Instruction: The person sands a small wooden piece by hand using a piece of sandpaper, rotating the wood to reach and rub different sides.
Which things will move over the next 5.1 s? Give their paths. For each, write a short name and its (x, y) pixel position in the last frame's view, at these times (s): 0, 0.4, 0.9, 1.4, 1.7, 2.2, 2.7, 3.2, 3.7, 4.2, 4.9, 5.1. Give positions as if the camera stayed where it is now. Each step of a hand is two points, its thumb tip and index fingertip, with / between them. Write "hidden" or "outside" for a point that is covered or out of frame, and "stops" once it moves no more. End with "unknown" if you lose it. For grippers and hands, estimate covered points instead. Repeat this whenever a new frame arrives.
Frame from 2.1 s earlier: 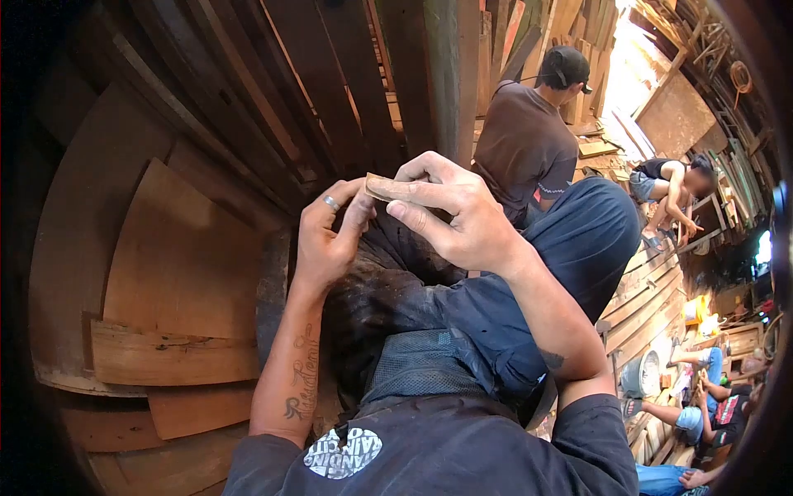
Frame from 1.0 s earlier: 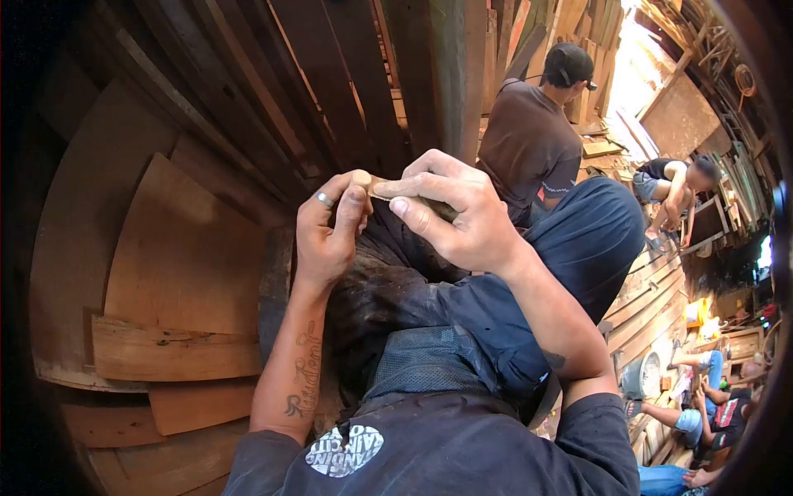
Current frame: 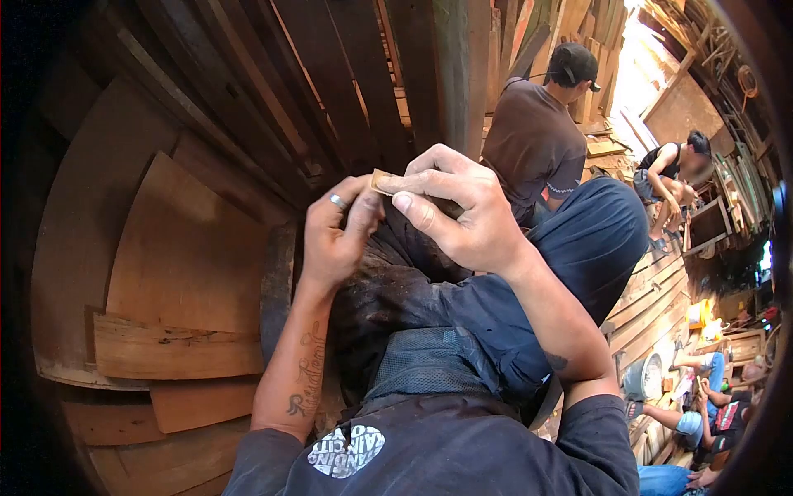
folded sandpaper: (387, 185) (383, 181) (383, 173) (370, 166) (375, 167) (400, 164) (394, 173) (401, 172) (405, 178) (404, 179) (404, 177) (399, 182)
small wooden stick: hidden hidden hidden hidden hidden (372, 177) (375, 189) stops
left hand: (379, 195)/(393, 190) (371, 190)/(383, 191) (388, 198)/(395, 186) (386, 199)/(397, 193) (395, 209)/(406, 201) (361, 185)/(374, 172) (376, 194)/(387, 183) stops
right hand: (403, 204)/(389, 184) (392, 201)/(380, 179) (387, 191)/(377, 165) (380, 189)/(370, 169) (389, 188)/(375, 163) (409, 184)/(396, 152) (403, 191)/(387, 149) (410, 186)/(399, 156) (411, 184)/(406, 170) (413, 183)/(407, 172) (413, 182)/(407, 171) (409, 185)/(400, 172)

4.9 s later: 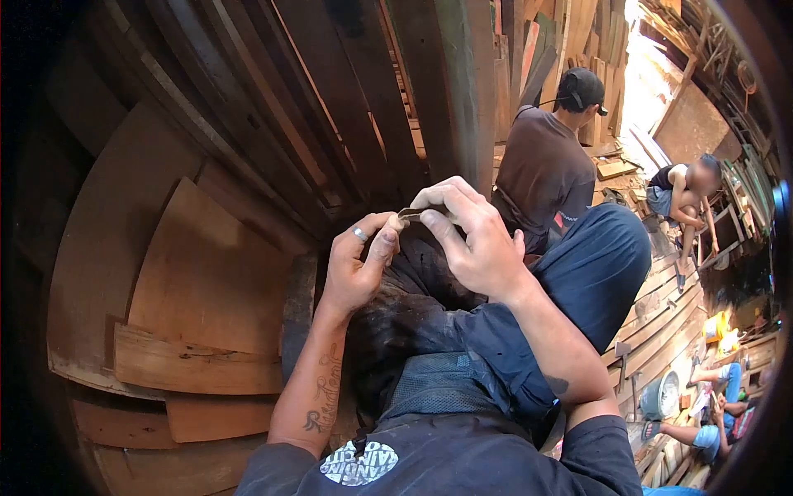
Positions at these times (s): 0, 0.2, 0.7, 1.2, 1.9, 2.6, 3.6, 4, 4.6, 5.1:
folded sandpaper: (419, 213) (415, 218) (411, 218) (405, 223) (419, 209) (408, 219) (417, 208) (400, 220) stops
left hand: (392, 226)/(404, 221) (393, 227)/(407, 221) (402, 237)/(410, 232) stops
right hand: (427, 217)/(421, 207) (424, 221)/(415, 209) (420, 222)/(412, 209) (418, 225)/(410, 211) (427, 214)/(418, 203) (418, 224)/(409, 209) (425, 216)/(416, 200) (412, 225)/(402, 207) (406, 229)/(393, 209) (407, 232)/(392, 211)

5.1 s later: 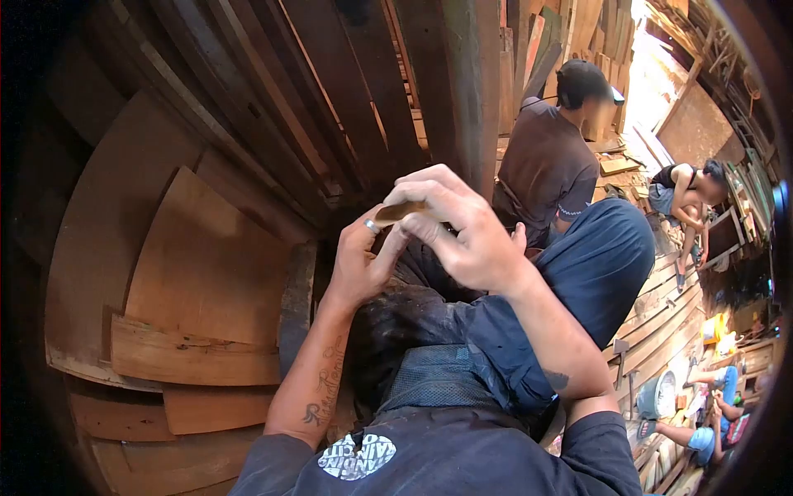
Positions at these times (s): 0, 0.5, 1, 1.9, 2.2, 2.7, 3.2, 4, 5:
folded sandpaper: (400, 212) (417, 200) (410, 200) (422, 197) (419, 198) (407, 207) (430, 192) (421, 197) (415, 211)
right hand: (410, 221)/(394, 199) (424, 208)/(413, 191) (417, 208)/(406, 191) (428, 200)/(418, 186) (425, 203)/(415, 190) (418, 210)/(408, 194) (435, 201)/(425, 182) (427, 205)/(417, 187) (411, 228)/(405, 188)

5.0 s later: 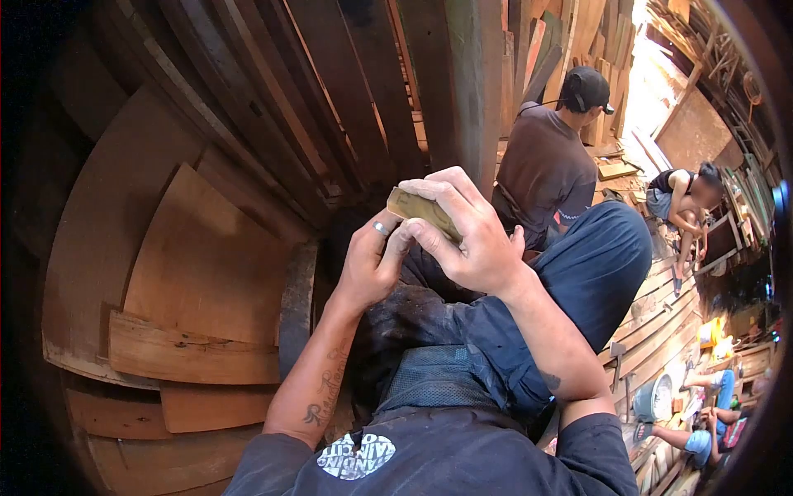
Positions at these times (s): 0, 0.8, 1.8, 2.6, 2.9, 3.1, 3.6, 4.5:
folded sandpaper: (419, 211) (411, 201) (403, 202) (405, 202) (419, 195) (412, 199) (413, 212) (422, 230)
small wooden stick: hidden hidden hidden (375, 205) (383, 232) (387, 240) (398, 224) (389, 268)
left hand: (407, 226)/(414, 223) (403, 220)/(413, 222) (401, 222)/(409, 215) (366, 205)/(387, 195) (385, 210)/(386, 197) (392, 211)/(387, 197) (404, 227)/(402, 208) (413, 244)/(411, 227)
right hand: (415, 228)/(410, 188) (410, 225)/(396, 194) (407, 223)/(394, 190) (416, 224)/(397, 187) (427, 212)/(408, 177) (422, 217)/(403, 184) (423, 229)/(411, 199) (419, 244)/(410, 214)

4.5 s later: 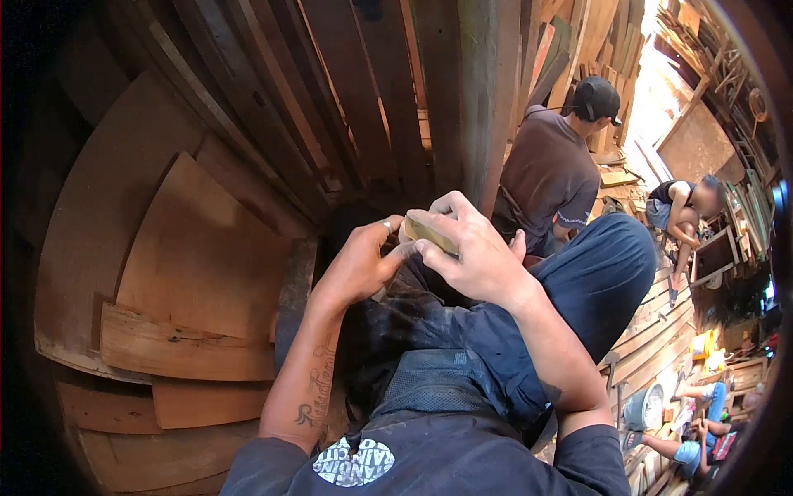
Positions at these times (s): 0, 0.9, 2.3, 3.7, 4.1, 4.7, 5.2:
small wooden stick: (392, 270) hidden hidden hidden hidden (393, 242) (394, 230)
right hand: (425, 247)/(416, 216) (418, 238)/(414, 215) (414, 249)/(410, 221) (404, 241)/(403, 211) stops

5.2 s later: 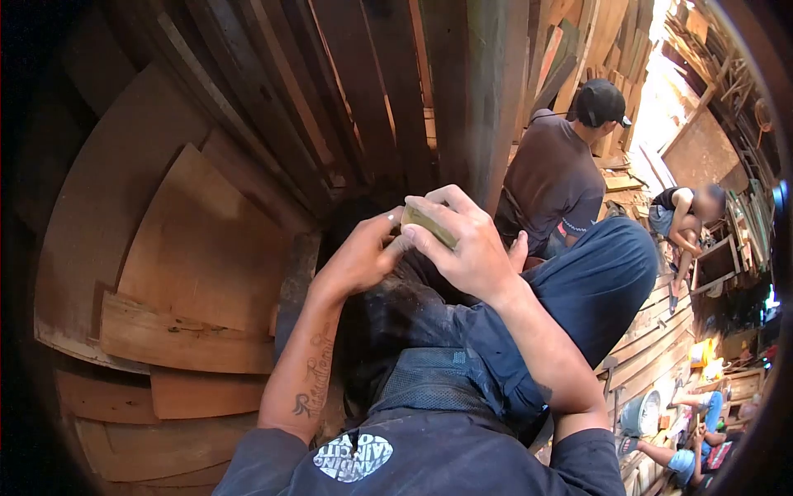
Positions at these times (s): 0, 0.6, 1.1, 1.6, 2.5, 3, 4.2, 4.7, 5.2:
folded sandpaper: (429, 226) (423, 223) (427, 222) (445, 220) (435, 224) (430, 226) stops
left hand: (422, 242)/(421, 231) (430, 251)/(427, 237) (422, 245)/(422, 233) (408, 220)/(410, 213) (423, 241)/(423, 229) (428, 252)/(427, 236) (422, 249)/(423, 234) (422, 245)/(422, 231) (419, 237)/(417, 223)
right hand: (411, 230)/(413, 200) (406, 230)/(408, 200) (409, 230)/(413, 199) (428, 222)/(431, 195) (415, 230)/(417, 201) (409, 231)/(414, 202) stops

